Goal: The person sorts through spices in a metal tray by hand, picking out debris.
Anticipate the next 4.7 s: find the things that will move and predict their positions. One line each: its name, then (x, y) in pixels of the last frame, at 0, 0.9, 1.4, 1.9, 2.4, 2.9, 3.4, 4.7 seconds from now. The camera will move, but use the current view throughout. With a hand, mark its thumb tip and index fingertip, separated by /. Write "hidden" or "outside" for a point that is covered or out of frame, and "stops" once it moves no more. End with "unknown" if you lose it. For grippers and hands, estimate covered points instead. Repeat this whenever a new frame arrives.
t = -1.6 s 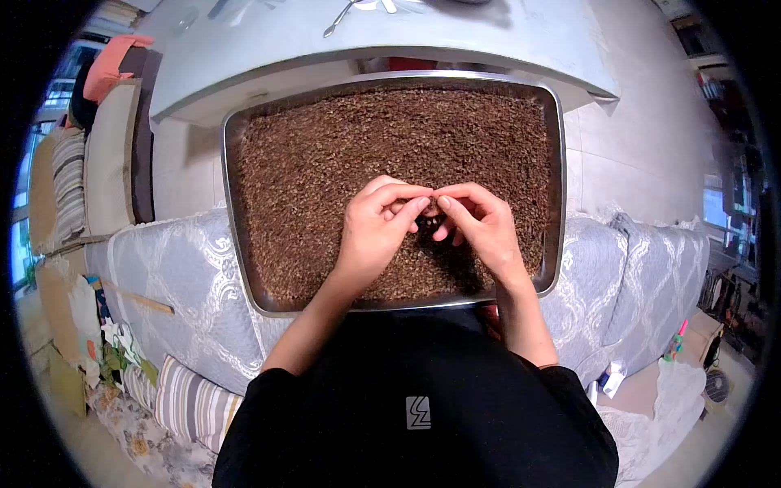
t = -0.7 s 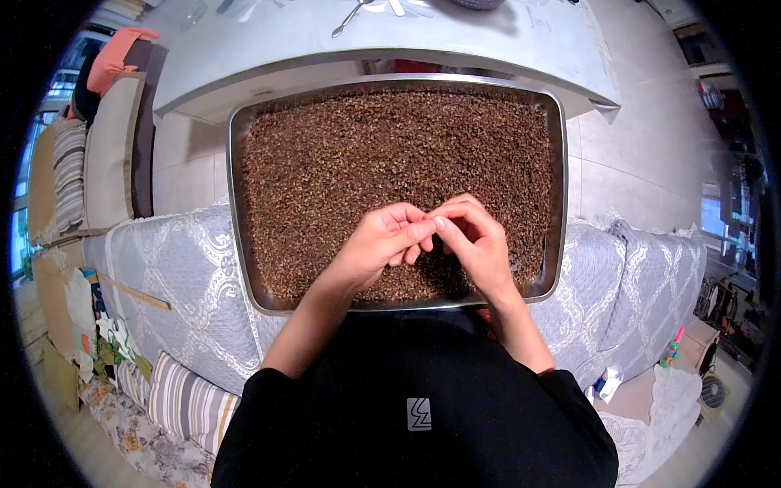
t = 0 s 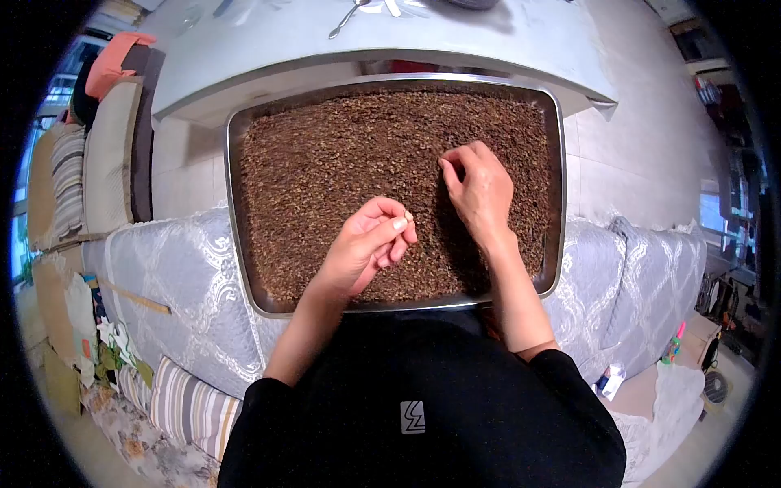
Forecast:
small bits of spice stem debris: (408, 218) (428, 216) (418, 205) (405, 203) (414, 224) (419, 233) (390, 226) (419, 226)
left hand: (400, 216)/(405, 218) (423, 220)/(422, 211) (407, 212)/(416, 209) (399, 210)/(405, 207) (417, 227)/(416, 223) (420, 235)/(420, 233) (383, 225)/(390, 223) (416, 227)/(420, 234)
right hand: (448, 161)/(455, 159) (440, 205)/(449, 199) (429, 219)/(427, 206) (437, 216)/(431, 197) (424, 220)/(421, 218) (430, 226)/(420, 228) (458, 222)/(455, 211) (429, 233)/(425, 225)

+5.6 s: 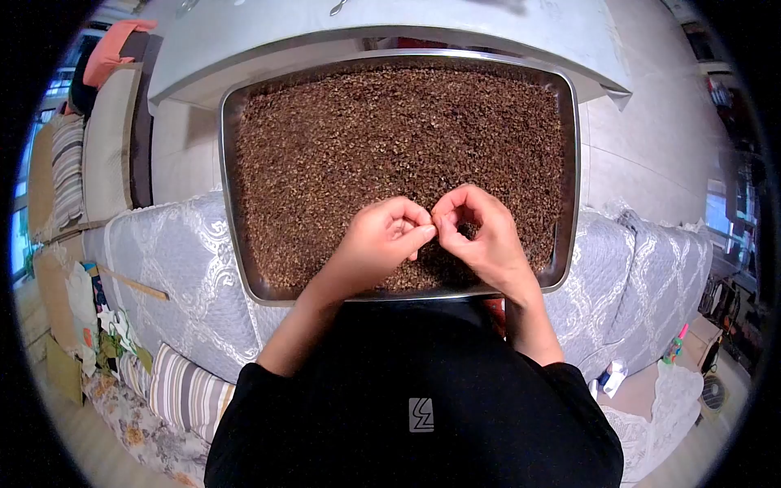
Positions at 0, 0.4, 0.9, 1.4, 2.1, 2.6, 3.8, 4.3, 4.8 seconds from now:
small bits of spice stem debris: (433, 224) (422, 214) (391, 211) (380, 212) (431, 210) (405, 223) (390, 207) (428, 204) (433, 203)
left hand: (429, 231)/(428, 228) (419, 211)/(427, 228) (388, 209)/(390, 222) (372, 207)/(383, 201) (424, 213)/(431, 220) (398, 221)/(410, 224) (385, 201)/(406, 195) (425, 206)/(433, 203) (421, 204)/(433, 212)
right hand: (435, 225)/(443, 218) (428, 225)/(435, 218) (469, 200)/(470, 191) (459, 184)/(462, 177) (434, 214)/(439, 207) (448, 168)/(460, 157) (475, 197)/(476, 197) (466, 194)/(462, 190) (443, 204)/(442, 198)

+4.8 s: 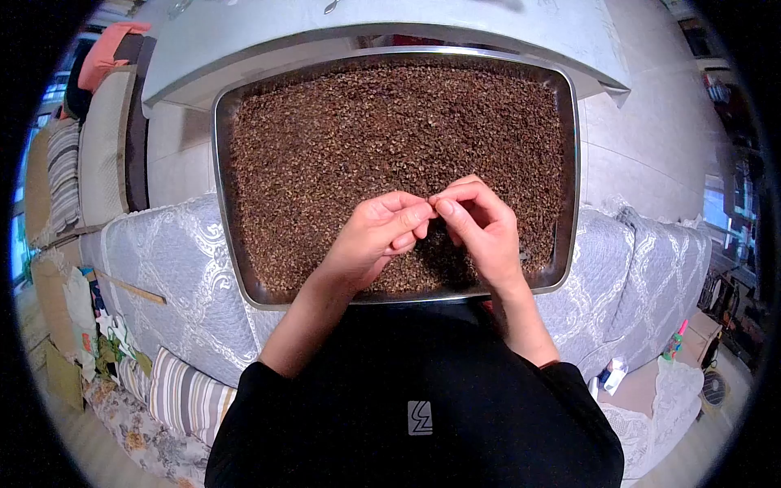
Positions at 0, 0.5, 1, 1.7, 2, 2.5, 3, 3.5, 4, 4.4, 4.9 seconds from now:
small bits of spice stem debris: (431, 204) (409, 197) (391, 210) (403, 210) (400, 207) (438, 198) (426, 197) (398, 182) (426, 216) (416, 197) (426, 209)
left hand: (419, 205)/(431, 213) (401, 193)/(406, 203) (393, 205)/(392, 209) (397, 208)/(410, 204) (395, 203)/(413, 200) (426, 204)/(435, 194) (423, 205)/(425, 205) (399, 191)/(403, 188) (426, 225)/(422, 221) (400, 196)/(414, 196) (420, 208)/(421, 208)
right hand: (442, 205)/(440, 199) (472, 191)/(478, 186) (486, 199)/(490, 192) (465, 184)/(469, 174) (491, 180)/(481, 178) (457, 190)/(440, 187) (444, 201)/(428, 189) (433, 215)/(435, 215) (434, 212)/(435, 211) (443, 215)/(449, 185) (430, 222)/(436, 218)

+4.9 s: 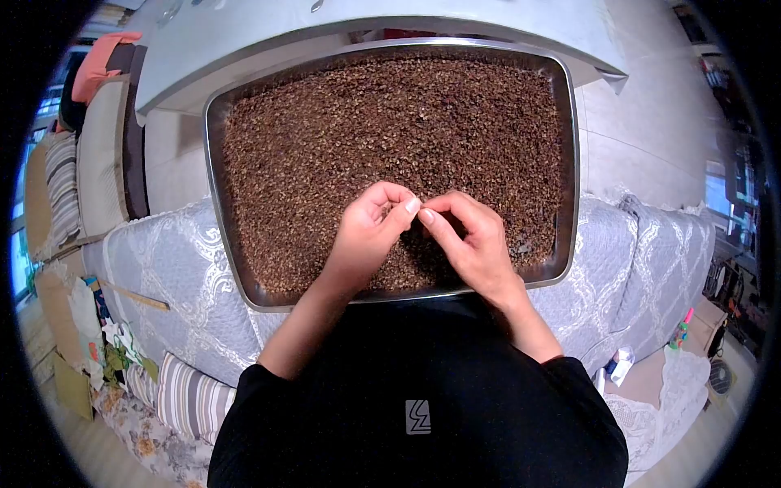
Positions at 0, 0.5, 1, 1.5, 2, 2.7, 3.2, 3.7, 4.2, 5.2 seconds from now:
small bits of spice stem debris: (420, 205) (430, 229) (364, 211) (366, 226) (388, 200) (423, 206) (421, 217) (427, 231) (424, 234) (426, 211)
left hand: (414, 204)/(415, 204) (420, 229)/(419, 227) (361, 208)/(362, 209) (360, 220)/(365, 215) (383, 200)/(387, 222) (425, 219)/(420, 218) (421, 229)/(417, 231) (417, 228)/(425, 242) (413, 233)/(421, 247) (426, 219)/(428, 216)
right hand: (424, 218)/(430, 214) (426, 238)/(429, 232) (464, 220)/(459, 211) (438, 202)/(439, 191) (465, 188)/(457, 184) (435, 207)/(432, 200) (422, 223)/(422, 209) (446, 202)/(437, 216) (435, 213)/(426, 218) (434, 210)/(431, 204)

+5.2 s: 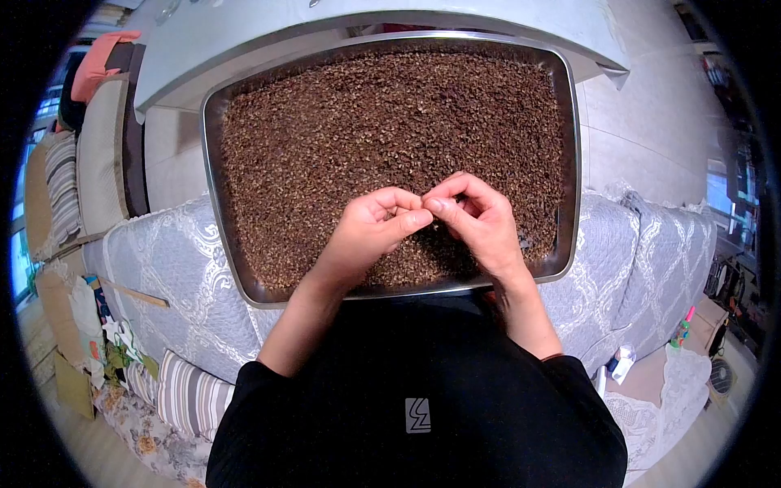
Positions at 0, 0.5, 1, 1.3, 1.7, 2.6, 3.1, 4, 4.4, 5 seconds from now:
small bits of spice stem debris: (425, 205) (427, 215) (417, 190) (412, 197) (421, 212) (362, 194) (338, 207) (432, 206) (428, 209) (360, 191)
left hand: (424, 213)/(427, 211) (426, 221)/(429, 223) (406, 188)/(414, 191) (409, 199)/(412, 203) (411, 206)/(416, 209) (354, 190)/(368, 181) (325, 179)/(342, 182) (424, 208)/(431, 199) (414, 212)/(412, 202) (357, 191)/(358, 191)
right hand: (432, 204)/(430, 198) (433, 203)/(425, 206) (428, 204)/(432, 200) (446, 189)/(444, 183) (453, 180)/(445, 186) (491, 177)/(484, 167) (415, 216)/(417, 209) (437, 207)/(429, 184) (436, 207)/(424, 206) (482, 194)/(479, 199)

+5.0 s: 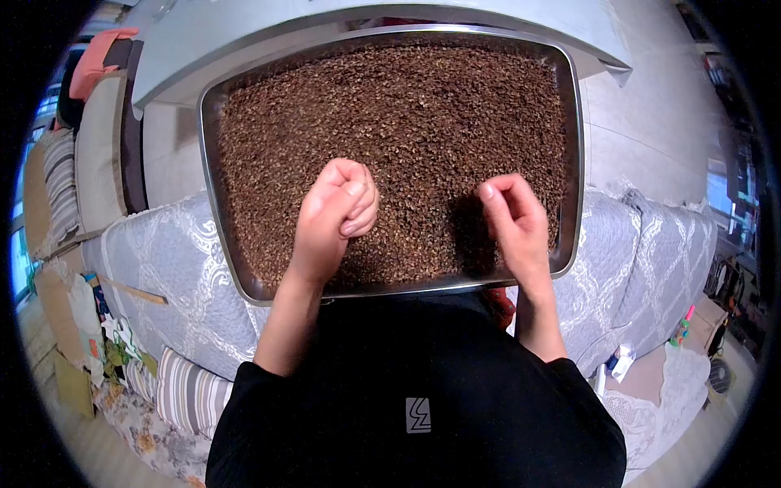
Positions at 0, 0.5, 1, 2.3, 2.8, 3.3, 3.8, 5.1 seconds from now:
small bits of spice stem debris: (360, 187) (360, 203) (412, 198) (426, 200) (391, 194) (368, 200) (356, 196) (423, 207)
left hand: (356, 187)/(358, 187) (362, 203)/(363, 192) (406, 197)/(410, 192) (409, 196)/(420, 199) (389, 190)/(398, 192) (363, 195)/(372, 186) (352, 190)/(360, 200) (413, 207)/(422, 216)
right hand: (484, 190)/(481, 195) (462, 211)/(463, 186) (453, 204)/(460, 191) (438, 206)/(440, 197) (470, 197)/(470, 192) (486, 202)/(486, 184) (485, 192)/(486, 187) (429, 209)/(418, 197)

